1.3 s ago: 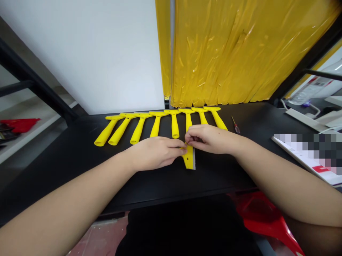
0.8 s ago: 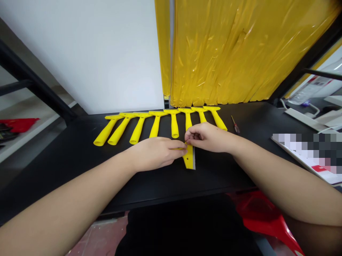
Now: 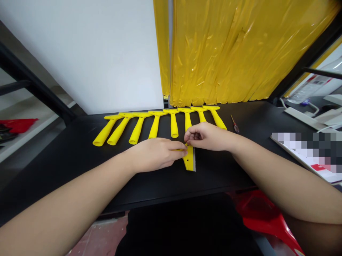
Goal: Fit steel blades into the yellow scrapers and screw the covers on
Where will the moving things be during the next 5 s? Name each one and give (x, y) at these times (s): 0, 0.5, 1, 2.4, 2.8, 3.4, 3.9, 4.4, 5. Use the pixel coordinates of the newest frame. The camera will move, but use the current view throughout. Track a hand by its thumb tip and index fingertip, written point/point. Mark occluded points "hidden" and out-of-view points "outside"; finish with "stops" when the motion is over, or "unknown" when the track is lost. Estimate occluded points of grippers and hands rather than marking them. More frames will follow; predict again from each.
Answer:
yellow scraper with steel blade: (185, 154) (185, 153) (181, 145) (181, 143) (181, 138) (180, 134) stops
left hand: (176, 157)/(187, 156) (176, 157)/(187, 156) (173, 148)/(182, 146) (174, 146)/(182, 145) (172, 144)/(183, 140) (172, 140)/(181, 136) stops
right hand: (190, 144)/(186, 145) (188, 144)/(187, 143) (188, 139)/(190, 134) (188, 145)/(185, 140) (187, 141)/(186, 134) (184, 139)/(188, 126) (183, 143)/(188, 127) (184, 140)/(189, 124) (182, 138)/(185, 131)

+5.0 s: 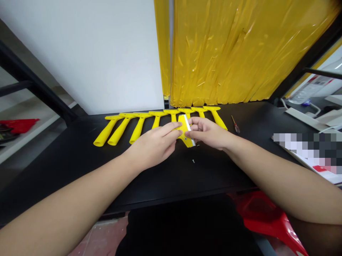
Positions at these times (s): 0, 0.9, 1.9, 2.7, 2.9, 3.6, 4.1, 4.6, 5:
yellow scraper with steel blade: (181, 133) (178, 134) (158, 142) (160, 145) (160, 144) (159, 145) (164, 147) (163, 150) (156, 143)
small silver screw: hidden hidden hidden (187, 155) (184, 151) (189, 127) (189, 129) (188, 128) (179, 121)
left hand: (173, 140)/(182, 135) (175, 144)/(187, 142) (171, 127)/(166, 119) (175, 130)/(168, 121) (175, 130)/(168, 121) (173, 130)/(170, 121) (177, 134)/(171, 125) (177, 133)/(172, 126) (169, 126)/(163, 118)
right hand: (182, 139)/(186, 131) (185, 139)/(187, 130) (194, 140)/(194, 141) (195, 150)/(191, 149) (189, 153)/(184, 155) (190, 130)/(191, 128) (186, 131)/(191, 127) (192, 133)/(194, 120) (232, 126)/(240, 126)

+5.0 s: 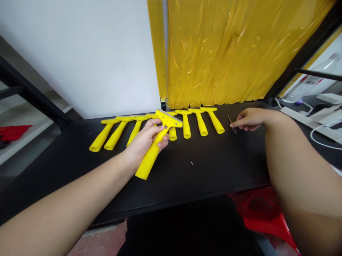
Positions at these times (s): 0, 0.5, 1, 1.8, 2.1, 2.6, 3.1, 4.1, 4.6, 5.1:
small screwdriver: (232, 125) (208, 112) (195, 120) (191, 121) (191, 123) (189, 122) (190, 120) (192, 117) (190, 121) (193, 122)
small silver screw: (176, 123) (172, 120) (172, 121) (169, 120) (170, 120) hidden hidden hidden hidden hidden
right hand: (229, 126)/(237, 126) (208, 115)/(211, 116) (195, 124)/(199, 126) (192, 125)/(195, 126) (190, 123)/(193, 126) (189, 124)/(191, 124) (189, 124)/(192, 122) (193, 120)/(196, 121) (191, 123)/(195, 128) (191, 121)/(200, 131)

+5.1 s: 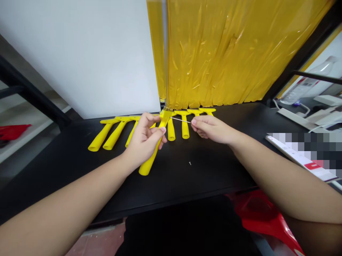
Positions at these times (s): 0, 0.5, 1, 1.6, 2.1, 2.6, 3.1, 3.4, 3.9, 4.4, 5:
yellow scraper with steel blade: (155, 144) (152, 143) (153, 146) (162, 159) (163, 159) (159, 155) (157, 151) (156, 152) (157, 152) (157, 153) (155, 149)
small screwdriver: (191, 123) (190, 152) (189, 161) (194, 131) (191, 124) (191, 121) (191, 125) (191, 126) (191, 126) (189, 123) (189, 121)
small silver screw: (190, 164) (190, 164) (189, 163) (181, 133) (181, 135) (176, 130) (168, 124) (168, 124) (168, 124) (169, 123) (164, 118)
left hand: (168, 129)/(156, 124) (162, 125)/(154, 120) (166, 128)/(159, 122) (182, 142)/(175, 136) (183, 143)/(176, 136) (178, 139)/(171, 133) (171, 133)/(164, 127) (172, 134)/(164, 127) (172, 133)/(164, 127) (172, 133)/(164, 127) (166, 129)/(159, 123)
right hand: (190, 122)/(198, 131) (198, 153)/(196, 157) (193, 162)/(192, 165) (185, 135)/(184, 135) (181, 137)/(192, 131) (185, 135)/(193, 122) (194, 130)/(193, 127) (194, 131)/(191, 129) (196, 130)/(193, 129) (196, 125)/(190, 127) (191, 126)/(195, 122)

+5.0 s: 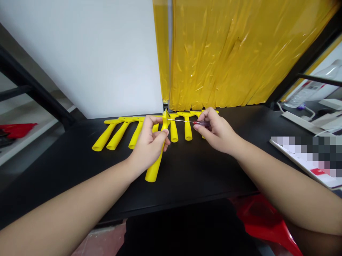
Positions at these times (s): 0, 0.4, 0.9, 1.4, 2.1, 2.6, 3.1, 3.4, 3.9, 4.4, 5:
yellow scraper with steel blade: (159, 150) (158, 148) (158, 147) (158, 147) (158, 146) (158, 145) (157, 141) (163, 141) (156, 140) (170, 145) (193, 115)
small screwdriver: (192, 122) (192, 126) (192, 124) (191, 125) (192, 128) (190, 128) (189, 128) (189, 129) (187, 128) (179, 145) (206, 123)
left hand: (169, 130)/(162, 124) (169, 131)/(162, 123) (169, 131)/(164, 123) (169, 132)/(164, 124) (169, 132)/(163, 126) (168, 131)/(163, 126) (167, 130)/(163, 124) (171, 135)/(169, 129) (166, 127)/(160, 119) (170, 127)/(157, 118) (161, 122)/(154, 115)
right hand: (195, 127)/(199, 124) (192, 130)/(195, 128) (193, 129)/(196, 127) (193, 127)/(198, 128) (192, 123)/(199, 135) (190, 129)/(194, 137) (188, 130)/(194, 139) (190, 131)/(195, 138) (187, 131)/(189, 138) (171, 158)/(176, 146) (196, 126)/(198, 118)

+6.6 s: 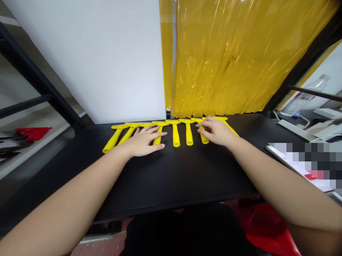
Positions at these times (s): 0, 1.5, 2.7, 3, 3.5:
small screwdriver: hidden (199, 136) (225, 117) (231, 117) (230, 122)
yellow scraper: (141, 129) (148, 129) (146, 137) stops
left hand: (164, 145)/(165, 133) (170, 149)/(167, 131) (131, 126)/(121, 124) (128, 134)/(120, 130) (124, 136)/(121, 129)
right hand: (199, 130)/(196, 127) (196, 145)/(190, 134) (216, 121)/(217, 119) (224, 123)/(227, 123) (222, 127)/(226, 124)

